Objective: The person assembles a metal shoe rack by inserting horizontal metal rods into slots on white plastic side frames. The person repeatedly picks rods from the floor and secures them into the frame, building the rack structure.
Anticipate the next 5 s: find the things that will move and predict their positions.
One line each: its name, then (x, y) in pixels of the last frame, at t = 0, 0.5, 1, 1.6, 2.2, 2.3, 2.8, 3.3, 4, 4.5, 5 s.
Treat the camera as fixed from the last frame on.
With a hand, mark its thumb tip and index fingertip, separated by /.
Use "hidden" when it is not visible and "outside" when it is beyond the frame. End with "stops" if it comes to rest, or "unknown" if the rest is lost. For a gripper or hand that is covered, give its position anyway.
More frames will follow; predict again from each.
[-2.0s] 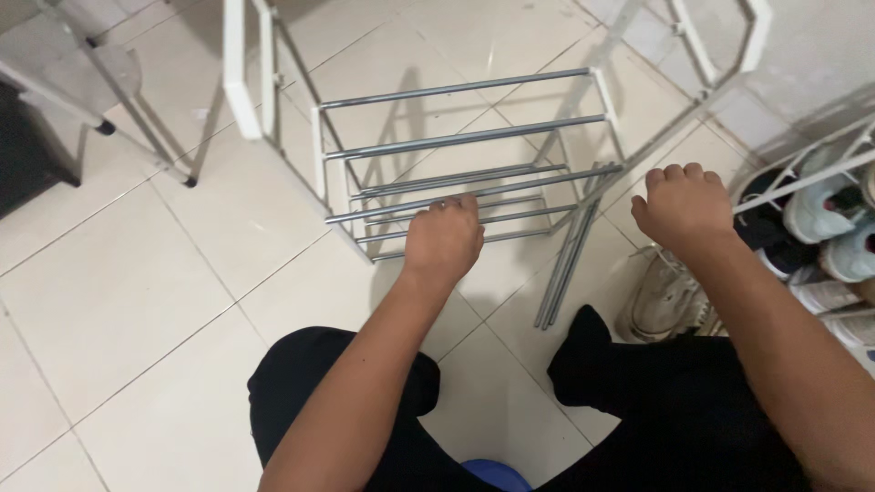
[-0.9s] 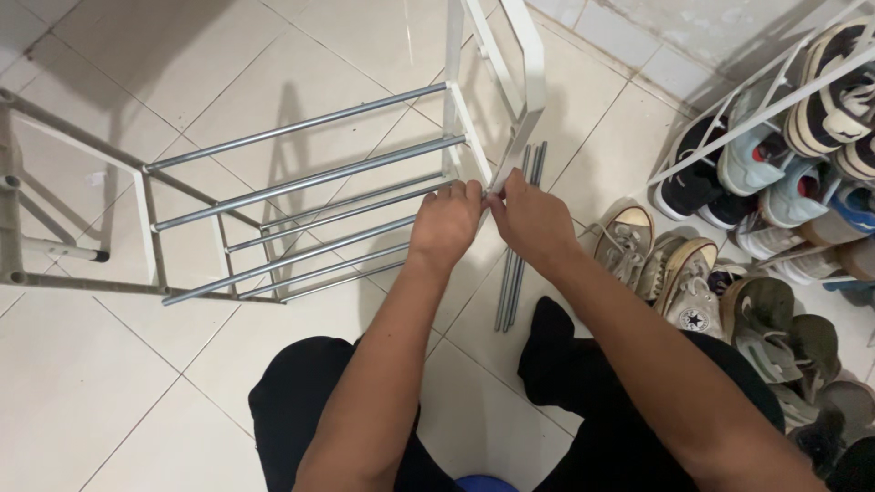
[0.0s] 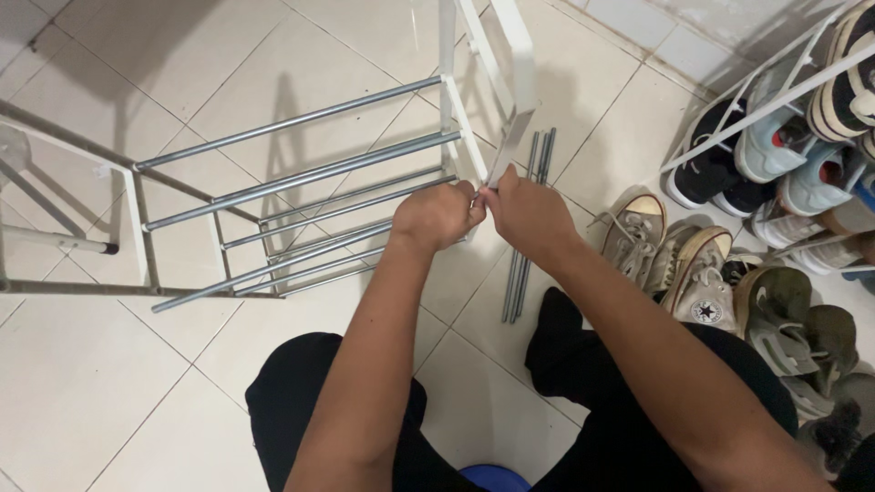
gray metal rod: (323, 250) (328, 245) (329, 248) (328, 248) (327, 246) (328, 245) (329, 246) (326, 246) (306, 254) (337, 252) (385, 282)
left hand: (483, 200)/(462, 207) (475, 202)/(465, 202) (461, 203)/(461, 201) (473, 198)/(459, 202) (464, 202)/(464, 201) (462, 201)/(460, 204) (463, 204)/(465, 200) (472, 205)/(464, 193) (484, 202)/(448, 214) (454, 203)/(449, 182) (453, 217)/(439, 206)
right hand: (484, 194)/(506, 186) (489, 188)/(513, 184) (488, 189)/(512, 186) (487, 189)/(511, 183) (484, 193)/(506, 183) (482, 192)/(506, 181) (485, 193)/(509, 185) (483, 196)/(503, 183) (479, 196)/(504, 188) (482, 179)/(500, 165) (460, 208)/(464, 206)

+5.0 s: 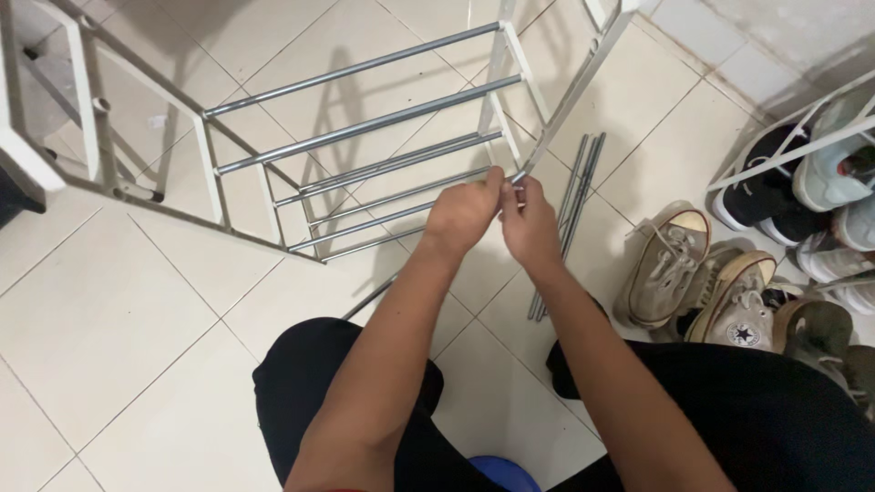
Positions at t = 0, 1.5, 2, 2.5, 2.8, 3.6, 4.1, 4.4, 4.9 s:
gray metal rod: (427, 254) (575, 198) (563, 220) (544, 222) (521, 211) (540, 218) (548, 220) hidden hidden
left hand: (501, 197)/(489, 184) (525, 242)/(513, 228) (505, 246)/(505, 244) (510, 244)/(509, 240) (508, 239)/(509, 235) (485, 252)/(486, 243) (483, 248)/(484, 241) (485, 248)/(486, 240) (386, 223)/(384, 207)
right hand: (510, 189)/(513, 188) (557, 223)/(561, 219) (559, 225)/(564, 226) (544, 219)/(552, 218) (525, 233)/(528, 222) (530, 247)/(532, 238) (529, 248)/(537, 238) (520, 235)/(529, 224) (452, 202)/(452, 191)

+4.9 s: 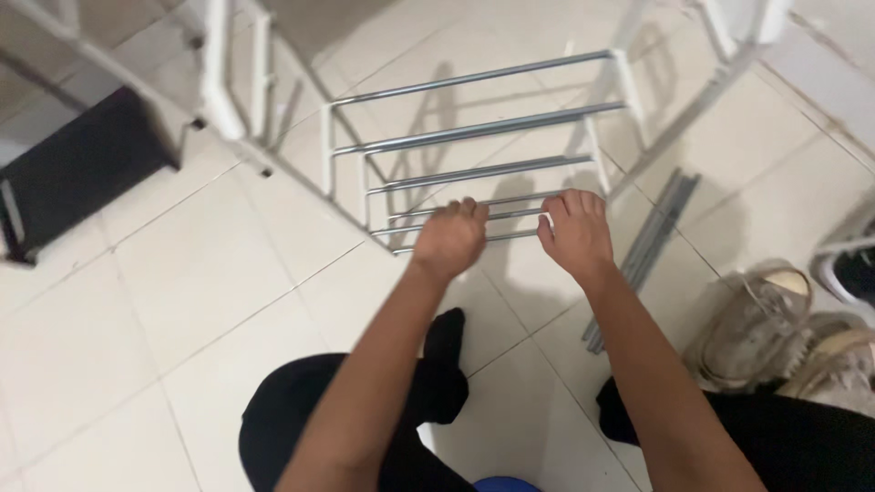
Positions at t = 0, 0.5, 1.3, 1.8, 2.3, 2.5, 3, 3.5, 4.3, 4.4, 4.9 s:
white shoe rack frame with metal rods: (481, 148) (481, 148) (507, 204) (505, 210) (505, 209) (505, 213) (502, 207) (495, 213) (498, 219) stops
gray metal rod: (479, 128) (479, 128) (504, 193) (501, 200) (505, 197) (506, 201) (503, 194) (497, 202) (499, 209) (504, 210) (505, 214)
left hand: (476, 232)/(476, 217) (376, 226)/(372, 204) (373, 195)/(352, 154) (352, 217)/(321, 191) (354, 212)/(328, 192) (357, 215)/(328, 188) (358, 213)/(324, 183) (355, 216)/(325, 172) (359, 200)/(326, 176) (352, 214)/(329, 174) (355, 220)/(327, 174)
right hand: (544, 220)/(546, 210) (456, 182)/(450, 137) (471, 219)/(472, 182) (411, 217)/(410, 192) (387, 202)/(402, 206) (380, 197)/(396, 207) (379, 206)/(380, 199) (374, 205)/(368, 189) (373, 203)/(363, 188) (374, 205)/(370, 191) (373, 201)/(376, 199)

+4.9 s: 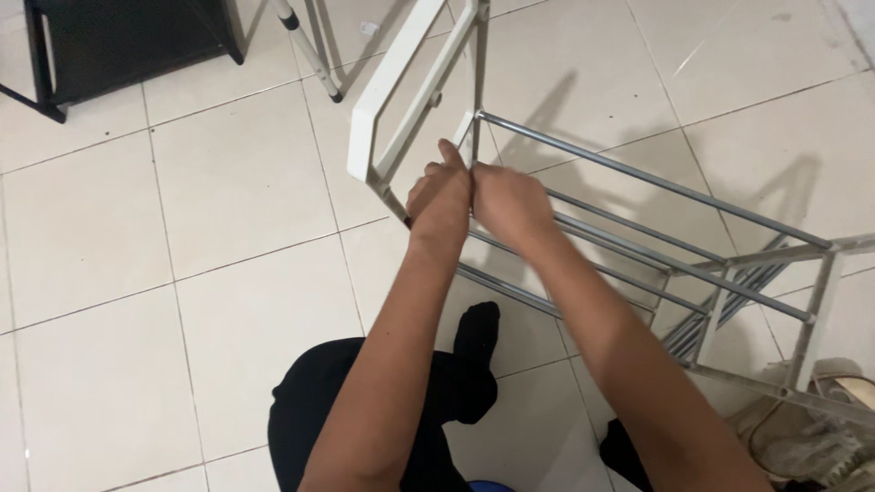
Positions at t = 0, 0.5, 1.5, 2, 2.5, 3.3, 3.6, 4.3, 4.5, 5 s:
white shoe rack frame with metal rods: (615, 254) (615, 259) (619, 263) (624, 262) (622, 267) (622, 271) (626, 273) (620, 269) stops
gray metal rod: (633, 251) (632, 255) (632, 259) (640, 258) (636, 263) (637, 264) (641, 267) (635, 264) (632, 269) (623, 263)
left hand: (451, 200)/(438, 141) (460, 189)/(446, 166) (461, 191)/(451, 164) (459, 196)/(455, 161) (458, 199)/(453, 165) (460, 187)/(456, 157) (459, 188)/(458, 158) (464, 186)/(459, 162) (460, 192)/(452, 148) (450, 187)/(441, 161)
right hand: (479, 186)/(480, 184) (476, 195)/(477, 184) (475, 200)/(478, 193) (468, 183)/(460, 182) (473, 197)/(473, 189) (471, 185)/(470, 176) (476, 195)/(473, 180) (476, 187)/(477, 176) (481, 193)/(494, 190) (645, 283)/(671, 281)

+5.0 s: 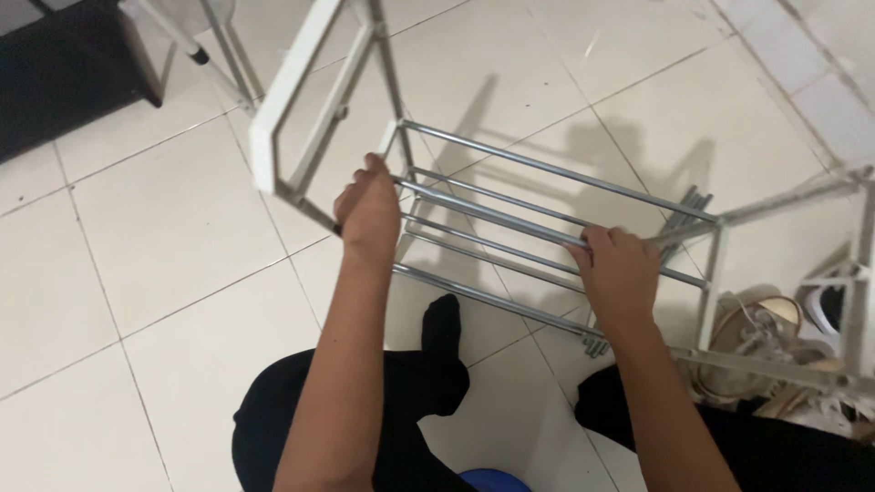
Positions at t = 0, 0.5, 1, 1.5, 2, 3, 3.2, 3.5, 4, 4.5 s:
white shoe rack frame with metal rods: (540, 239) (528, 209) (534, 209) (511, 215) (505, 219) (495, 229) (493, 229) (497, 227) (491, 237) (494, 226)
gray metal rod: (544, 231) (527, 194) (527, 198) (505, 205) (504, 213) (492, 226) (490, 225) (496, 222) (490, 231) (494, 218)
left hand: (381, 187)/(368, 164) (466, 218)/(457, 167) (657, 233)/(676, 209) (657, 205)/(663, 195) (669, 201)/(658, 195) (665, 205)/(654, 203) (656, 202)/(649, 205) (659, 201)/(661, 191) (651, 196)/(646, 189) (644, 196)/(650, 190)
right hand: (565, 245)/(586, 240) (571, 214)/(577, 197) (690, 220)/(747, 198) (689, 207)/(709, 193) (686, 209)/(698, 195) (687, 218)/(706, 213) (682, 220)/(694, 216) (686, 214)/(701, 205) (681, 209)/(687, 206) (676, 211)/(689, 201)

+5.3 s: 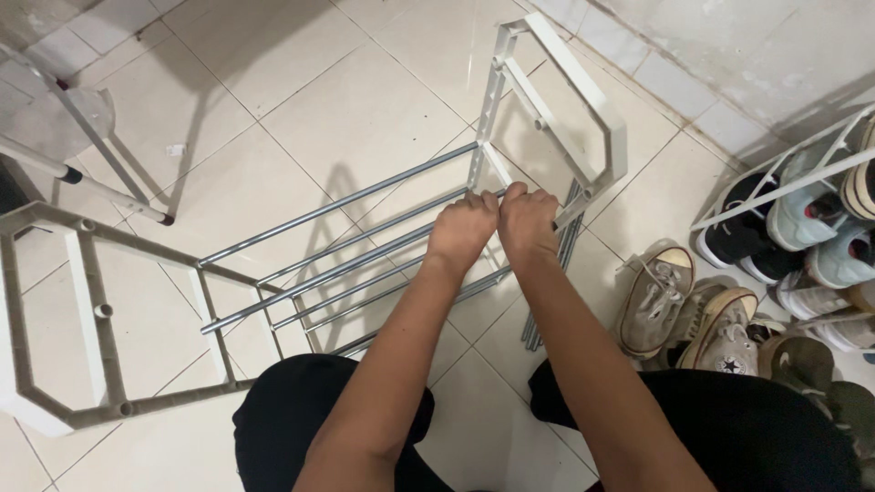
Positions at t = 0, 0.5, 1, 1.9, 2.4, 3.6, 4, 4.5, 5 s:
gray metal rod: (355, 261) (356, 262) (350, 268) (351, 271) (351, 269) (329, 285) (325, 259) (480, 281) (557, 289)
left hand: (473, 212)/(477, 209) (482, 212)/(481, 203) (488, 203)/(479, 205) (493, 198)/(483, 198) (480, 208)/(480, 200) (445, 210)/(444, 185) (459, 252)/(449, 240) (473, 292)/(462, 292) (559, 309)/(538, 299)
right hand: (514, 213)/(525, 198) (514, 213)/(525, 199) (512, 213)/(522, 200) (511, 209)/(520, 199) (513, 213)/(519, 201) (484, 184)/(475, 157) (487, 247)/(481, 237) (633, 261)/(635, 245) (563, 283)/(558, 294)

